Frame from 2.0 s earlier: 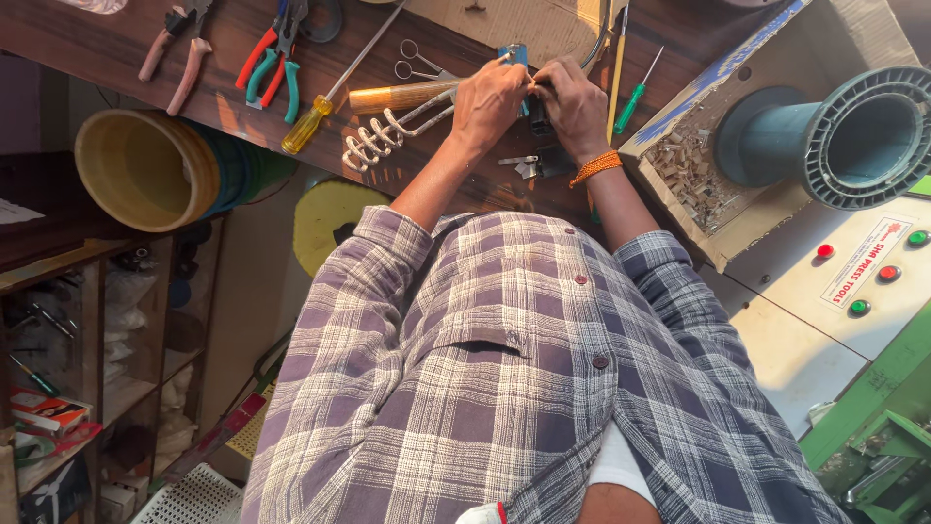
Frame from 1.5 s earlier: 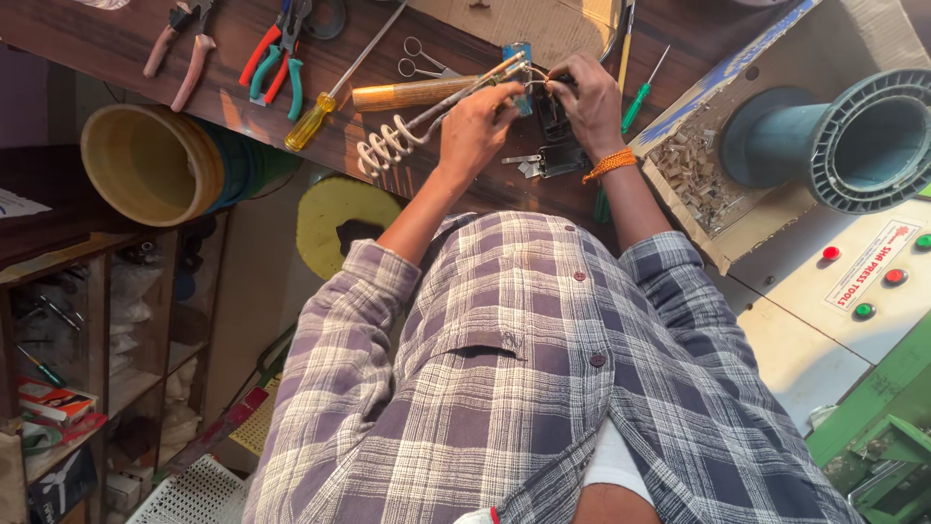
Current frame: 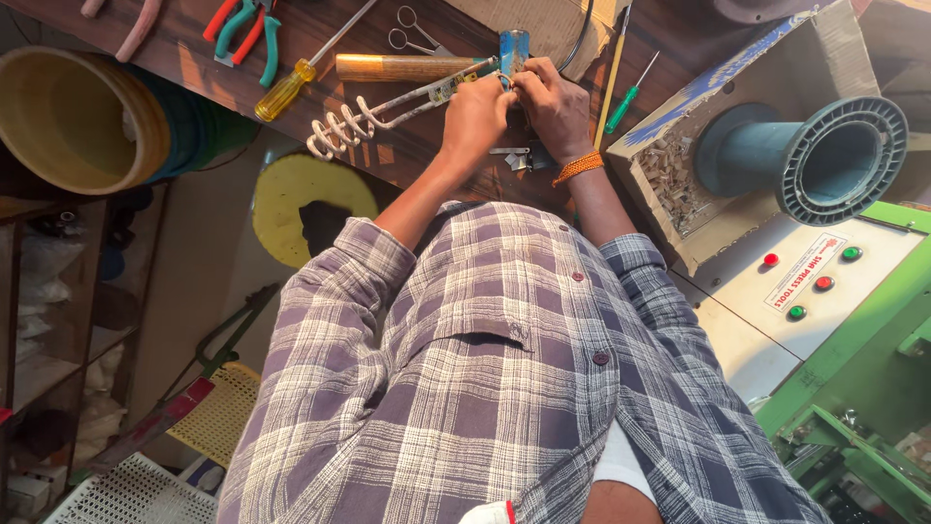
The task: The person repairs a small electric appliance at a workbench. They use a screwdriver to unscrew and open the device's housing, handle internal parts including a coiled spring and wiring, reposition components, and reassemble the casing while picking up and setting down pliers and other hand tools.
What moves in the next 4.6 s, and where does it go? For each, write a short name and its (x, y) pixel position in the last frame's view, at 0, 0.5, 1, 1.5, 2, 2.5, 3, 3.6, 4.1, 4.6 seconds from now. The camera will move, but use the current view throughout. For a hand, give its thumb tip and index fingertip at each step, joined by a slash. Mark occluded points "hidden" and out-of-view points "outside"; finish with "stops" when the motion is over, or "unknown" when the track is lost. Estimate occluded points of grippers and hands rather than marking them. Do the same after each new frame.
coiled immersion heater element: (410, 103) (451, 86) (428, 105) (465, 101) (432, 112) (433, 115) (436, 116) stops
black power cord: (582, 35) (621, 21) (601, 28) (623, 34) (613, 42) (608, 44) (610, 50) (607, 49) (613, 44) (614, 42)
left hand: (515, 89)/(502, 95) (516, 123)/(518, 128) (527, 56)/(518, 56) (499, 106)/(502, 107) (525, 69)/(531, 75) (527, 79)/(528, 88) (530, 79)/(533, 88) (531, 84)/(523, 97) (514, 88)/(509, 86) (548, 68)/(554, 70)
right hand: (514, 84)/(517, 77) (558, 48)/(560, 40) (531, 71)/(534, 63) (564, 63)/(571, 56) (552, 73)/(559, 65) (549, 76)/(552, 70) (549, 77)/(554, 70) (543, 79)/(549, 74) (553, 79)/(558, 72) (555, 78)/(562, 73)

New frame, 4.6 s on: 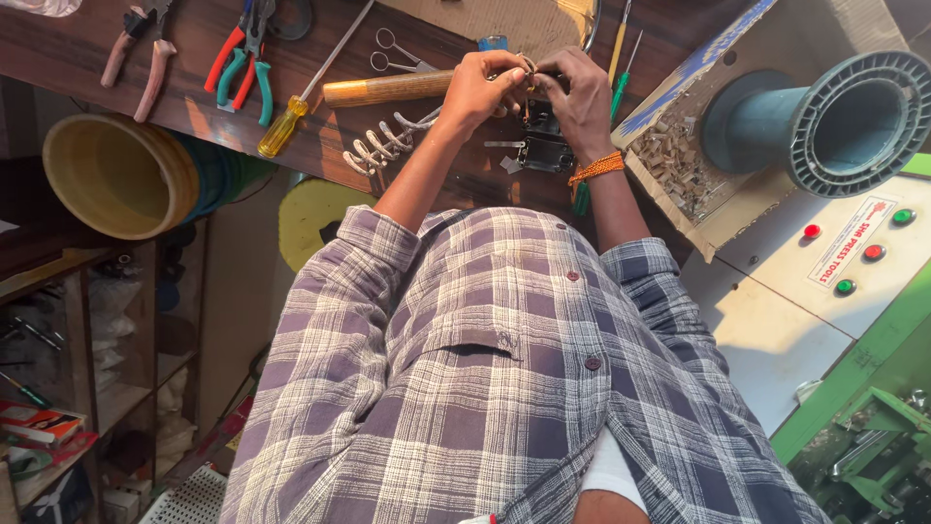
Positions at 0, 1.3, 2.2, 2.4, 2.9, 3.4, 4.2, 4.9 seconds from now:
coiled immersion heater element: (426, 124) (438, 125) (431, 126) (431, 124) (428, 124) (406, 116) stops
black power cord: (591, 32) (585, 50) (596, 55) (599, 54) (596, 52) (577, 50) (566, 48) (560, 52)
left hand: (527, 68)/(535, 68) (514, 90)/(529, 80) (512, 87)/(525, 69) (514, 88)/(527, 70) (510, 85)/(522, 67) (489, 80)/(505, 64) (500, 87)/(511, 76) (498, 102)/(505, 79)
right hand: (535, 77)/(542, 70) (563, 116)/(562, 109) (554, 161)/(550, 156) (555, 159)/(550, 154) (553, 160)/(548, 154) (549, 161)/(542, 157) (548, 163)/(541, 162) (558, 166)/(550, 165)

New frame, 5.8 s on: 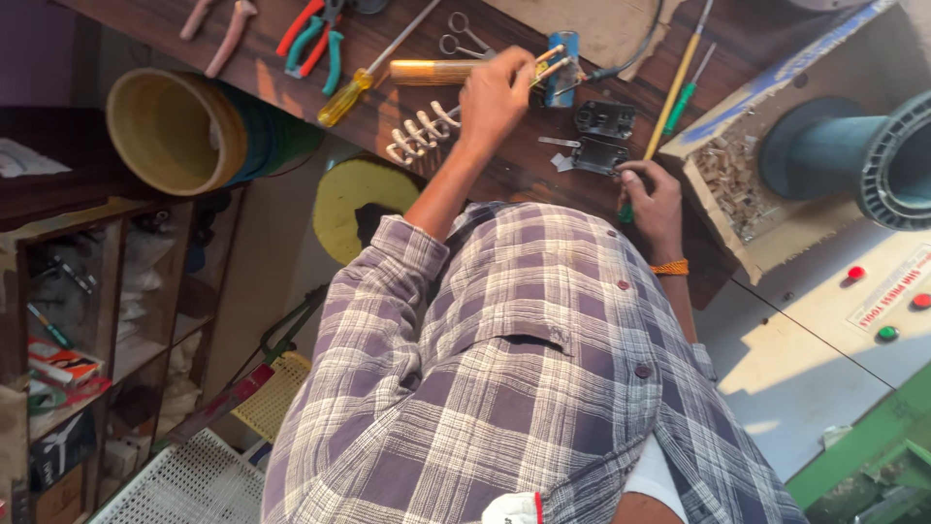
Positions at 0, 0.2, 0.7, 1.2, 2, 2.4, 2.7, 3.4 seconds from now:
coiled immersion heater element: (458, 116) (485, 105) (485, 105) (485, 105) (485, 105) (485, 105) (485, 105) (469, 115)
steel scissors: (474, 44) (471, 35) (460, 11) (635, 110) (580, 129) (563, 152) (595, 172) (670, 188)
left hand: (532, 68)/(531, 61) (478, 43)/(487, 22) (459, 15)/outside (578, 145)/(582, 146) (579, 110)/(593, 103) (555, 126)/(566, 131) (581, 126)/(597, 136) (563, 108)/(561, 96)
right hand: (626, 174)/(618, 170) (623, 176)/(615, 173) (628, 198)/(620, 195) (651, 151)/(675, 119) (612, 149)/(604, 141) (607, 190)/(597, 172) (607, 224)/(600, 209) (611, 216)/(616, 196)

